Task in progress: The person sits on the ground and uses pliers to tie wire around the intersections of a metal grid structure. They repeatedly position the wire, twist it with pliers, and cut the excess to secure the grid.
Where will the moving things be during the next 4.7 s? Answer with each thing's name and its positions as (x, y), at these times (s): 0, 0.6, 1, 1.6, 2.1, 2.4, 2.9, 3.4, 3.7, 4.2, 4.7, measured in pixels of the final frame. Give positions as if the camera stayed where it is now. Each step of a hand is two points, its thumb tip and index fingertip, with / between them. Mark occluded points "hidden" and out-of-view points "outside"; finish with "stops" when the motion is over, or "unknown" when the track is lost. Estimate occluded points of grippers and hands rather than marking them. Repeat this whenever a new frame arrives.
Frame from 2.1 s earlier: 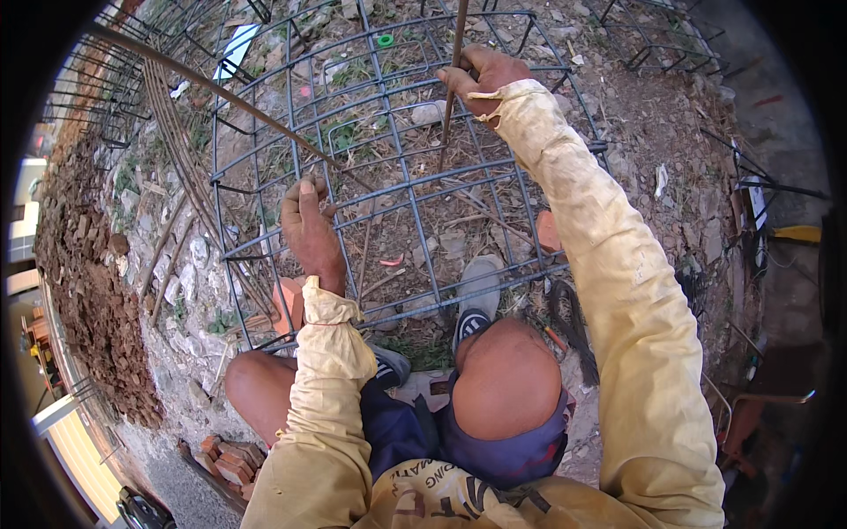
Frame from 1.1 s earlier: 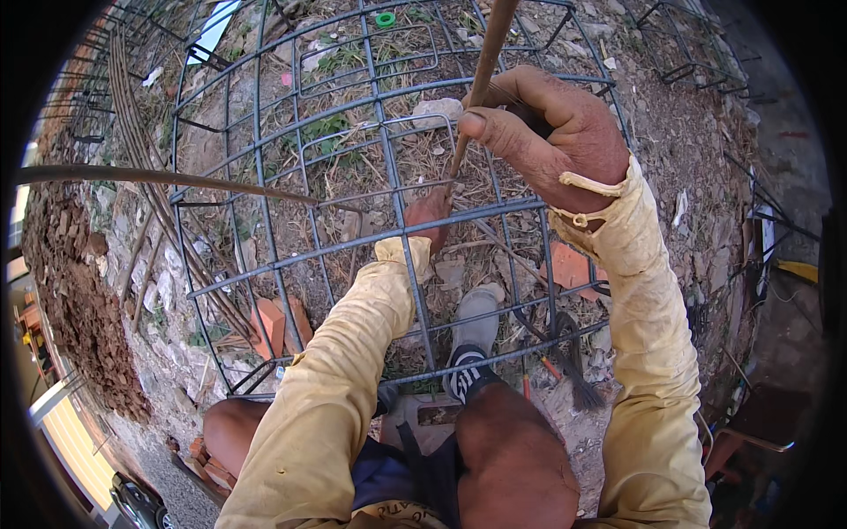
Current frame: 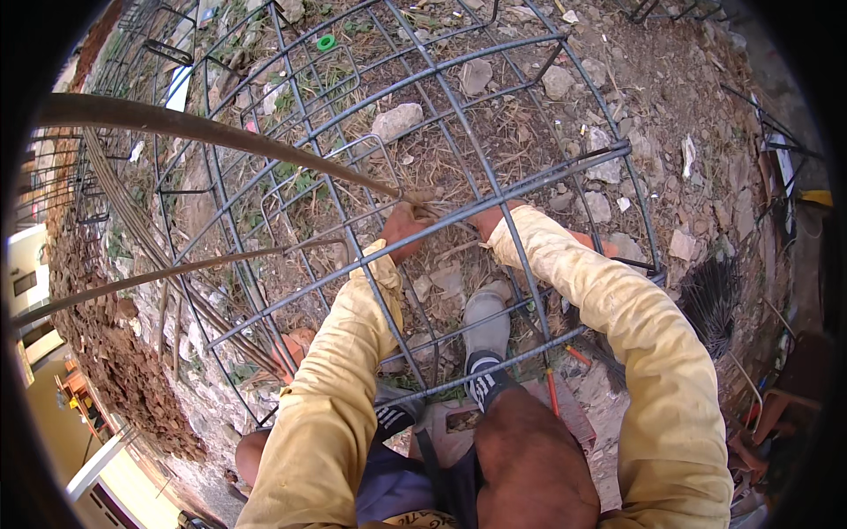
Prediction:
long rusty rebar rod: (271, 148) (271, 149) (265, 168) (271, 173) (280, 150) (265, 187) (267, 182) (272, 170) (263, 177) (254, 188) (259, 185)
short piece of tie wire: hidden hidden hidden (454, 223) (450, 222) (447, 224) (447, 211) (442, 206) (429, 212) (419, 212) (430, 213)
left hand: (433, 223)/(431, 197) (427, 232)/(411, 199) (453, 229)/(460, 221) (445, 230)/(447, 223) (437, 234)/(442, 222) (432, 230)/(439, 222) (444, 215)/(451, 217) (438, 229)/(445, 220) (432, 226)/(440, 222) (422, 225)/(436, 220) (429, 218)/(443, 216)
right hand: (476, 228)/(464, 216) (472, 234)/(464, 224) (467, 228)/(462, 217) (471, 235)/(472, 225) (453, 234)/(457, 231) (456, 232)/(462, 229) (450, 216)/(457, 213) (447, 208)/(456, 205) (451, 215)/(454, 208) (443, 201)/(444, 197) (450, 206)/(452, 199)

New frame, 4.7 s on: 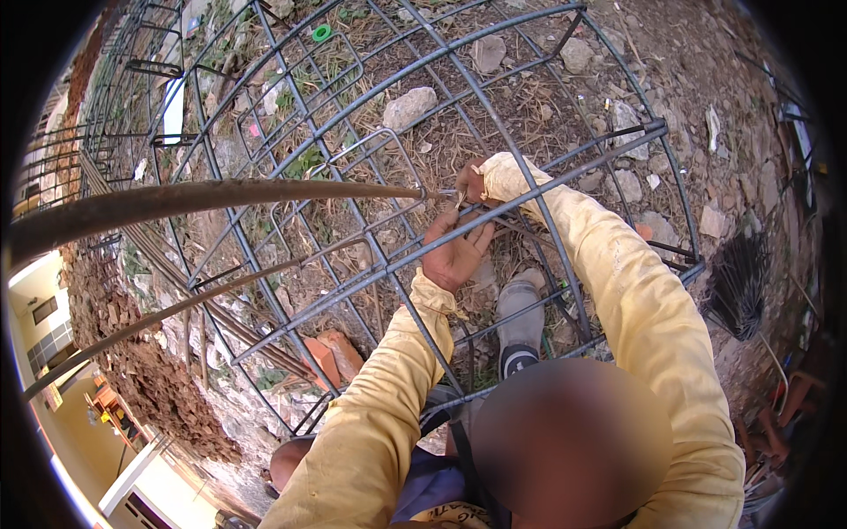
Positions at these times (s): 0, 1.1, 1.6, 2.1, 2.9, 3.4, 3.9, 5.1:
long rusty rebar rod: (271, 190) (278, 199) (275, 193) (275, 193) (290, 162) (285, 177) (283, 180) (285, 185)
short piece of tie wire: (457, 202) (462, 202) (458, 199) (451, 207) (477, 198) (471, 194) (468, 196) (464, 196)
left hand: (456, 208)/(470, 205) (455, 211)/(460, 202) (442, 215)/(461, 207) (439, 215)/(463, 209) (467, 203)/(471, 202) stops
right hand: (477, 194)/(478, 185) (473, 189)/(474, 187) (475, 210)/(464, 201) (477, 219)/(463, 210) (496, 213)/(504, 199) (487, 187)/(482, 172) (481, 187)/(471, 177) (489, 200)/(472, 197)

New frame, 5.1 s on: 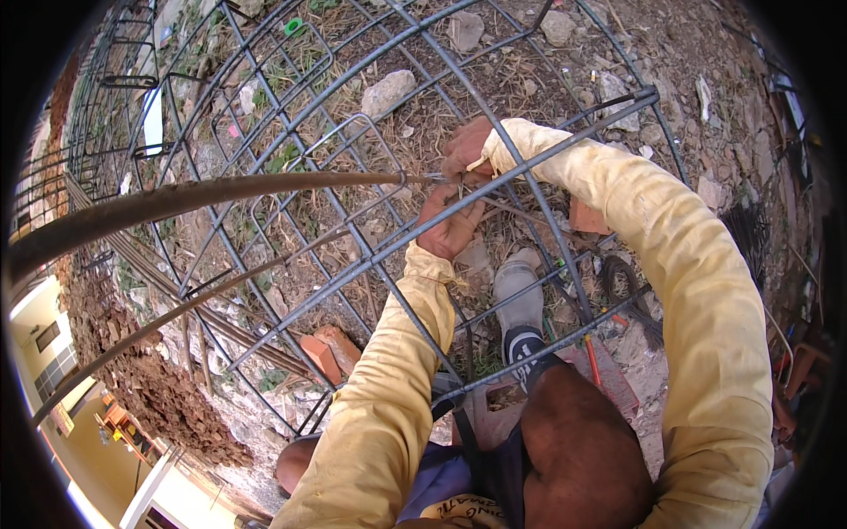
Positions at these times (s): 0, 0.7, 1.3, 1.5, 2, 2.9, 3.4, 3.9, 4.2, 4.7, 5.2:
orange-handled pliers: (597, 332) (597, 332) (597, 332) (597, 332) (580, 315) (591, 347) (524, 248) (491, 215) (473, 199) (480, 204) (520, 205)
long rusty rebar rod: (265, 184) (263, 173) (292, 107) (292, 107) (285, 106) (328, 104) (216, 289) stops
short piece of tie wire: hidden hidden (440, 265) (431, 308) hidden hidden hidden hidden hidden hidden hidden
left hand: (452, 182)/(456, 176) (446, 181)/(461, 176) (441, 253)/(445, 243) (409, 310)/(417, 299) unknown
right hand: (476, 180)/(458, 179) (463, 197)/(464, 185) (664, 222)/(663, 214) (666, 332)/(659, 334) (584, 321)/(586, 321) (567, 347)/(567, 315) (488, 238)/(506, 224) (517, 206)/(520, 192) (519, 210)/(519, 200) (530, 223)/(524, 203) (513, 230)/(517, 204)

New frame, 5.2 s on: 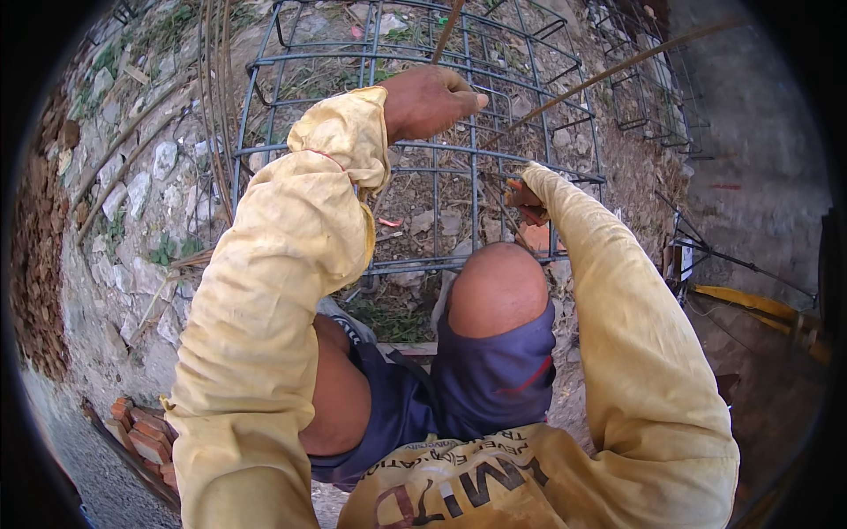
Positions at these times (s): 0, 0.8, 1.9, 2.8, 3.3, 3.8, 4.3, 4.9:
orange-handled pliers: (517, 193) (502, 188) (498, 190) (501, 195) (504, 201) (496, 206) (498, 191) (528, 237)
left hand: (487, 103)/(460, 97) (481, 103)/(457, 97) (483, 107)/(462, 100) (483, 104)/(460, 97) (486, 107)/(464, 100) (502, 128)/(479, 122) (515, 164)/(491, 161) (504, 194)/(506, 162)
right hand: (504, 205)/(504, 199) (497, 206)/(510, 213) (502, 205)/(510, 210) (503, 213)/(507, 208) (510, 187)/(494, 198) (496, 191)/(491, 196) (504, 193)/(501, 189) (565, 251)/(556, 257)

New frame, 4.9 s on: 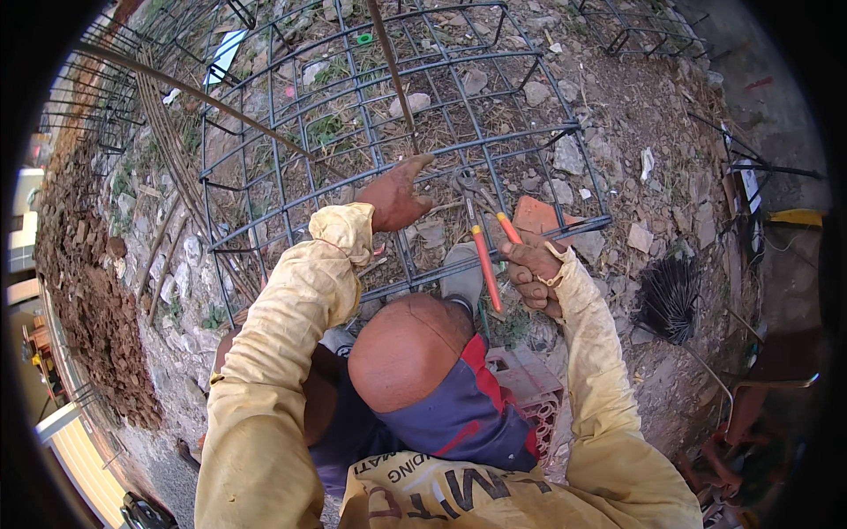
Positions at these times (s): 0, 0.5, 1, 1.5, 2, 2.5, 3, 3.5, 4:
orange-handled pliers: (486, 233) (525, 292) (532, 323) stops
short piece of tie wire: hidden (463, 207) (464, 210) (464, 195) (442, 206) (410, 222) (504, 199) (483, 212) (492, 208)
left hand: (434, 198)/(432, 160) (458, 226)/(458, 217) (459, 204)/(474, 202) (444, 191)/(463, 178) (437, 253)/(439, 240) (358, 212)/(378, 198) (467, 225)/(467, 206) (473, 238)/(471, 230) (482, 204)/(485, 210)
right hand: (508, 245)/(508, 252) (558, 323)/(565, 329) (549, 269)/(552, 252) (462, 236)/(465, 219) (464, 250)/(467, 246) (420, 225)/(430, 226) (538, 202)/(540, 197) (493, 213)/(492, 212) (492, 211)/(494, 207)

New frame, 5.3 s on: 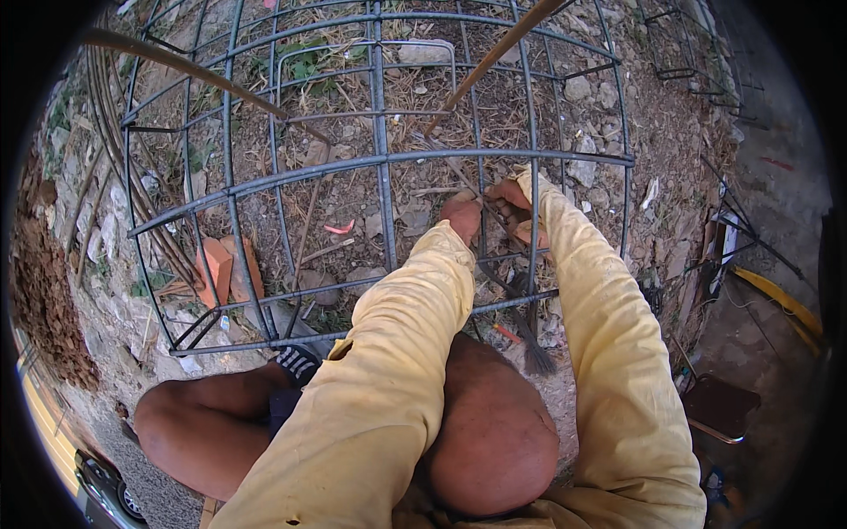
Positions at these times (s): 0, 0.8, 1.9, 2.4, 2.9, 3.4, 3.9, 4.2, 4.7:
orange-handled pliers: (504, 332) (504, 332) (504, 332) (504, 332) (504, 332) (547, 354) (686, 432) (653, 338) (597, 183)
left hand: (480, 198)/(487, 196) (485, 199)/(488, 192) (466, 185)/(480, 190) (466, 183)/(478, 191) (469, 182)/(458, 185) unknown
right hand: (489, 192)/(495, 201) (501, 206)/(491, 195) (502, 214)/(492, 196) (524, 191)/(530, 200) (493, 341)/(500, 336) (539, 364)/(542, 363) (702, 466)/(693, 439) (677, 339)/(672, 311) (553, 228)/(554, 205)

